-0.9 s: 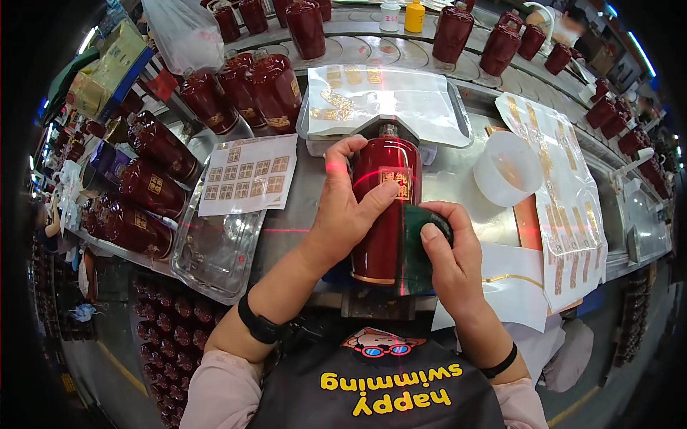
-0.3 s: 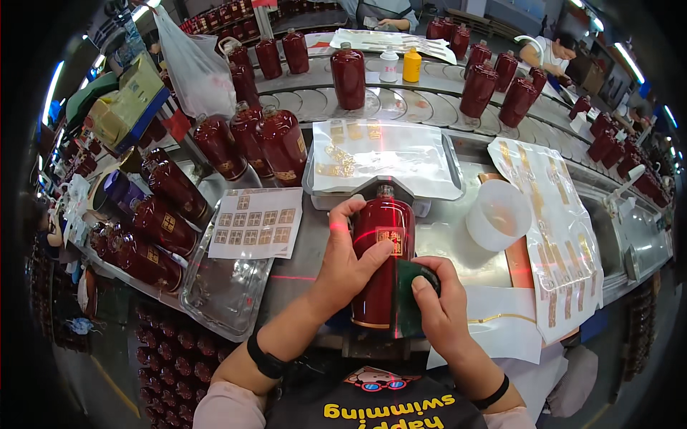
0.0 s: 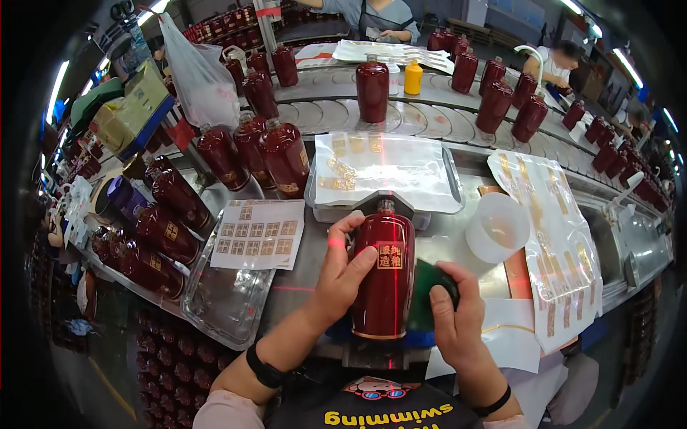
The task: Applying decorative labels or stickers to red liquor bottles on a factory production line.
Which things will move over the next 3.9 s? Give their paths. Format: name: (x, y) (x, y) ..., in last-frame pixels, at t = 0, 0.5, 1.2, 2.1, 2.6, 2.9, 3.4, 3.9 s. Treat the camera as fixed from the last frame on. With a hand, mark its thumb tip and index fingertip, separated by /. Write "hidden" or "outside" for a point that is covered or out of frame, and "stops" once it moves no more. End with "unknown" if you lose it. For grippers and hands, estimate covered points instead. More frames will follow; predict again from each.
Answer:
dark green scraper: (430, 292) hidden hidden hidden (419, 227) (398, 239) (437, 220) (418, 262)
left hand: (376, 252)/(359, 219) (387, 259)/(361, 219) (390, 255)/(363, 218) (389, 256)/(363, 217) (391, 255)/(364, 217) (364, 253)/(350, 217) (365, 286)/(363, 247) (381, 256)/(358, 224)
right hand: (435, 295)/(435, 266) (416, 294)/(397, 255) (415, 291)/(398, 252) (414, 292)/(398, 252) (413, 235)/(416, 214) (408, 247)/(406, 236) (419, 236)/(428, 223) (420, 238)/(417, 239)

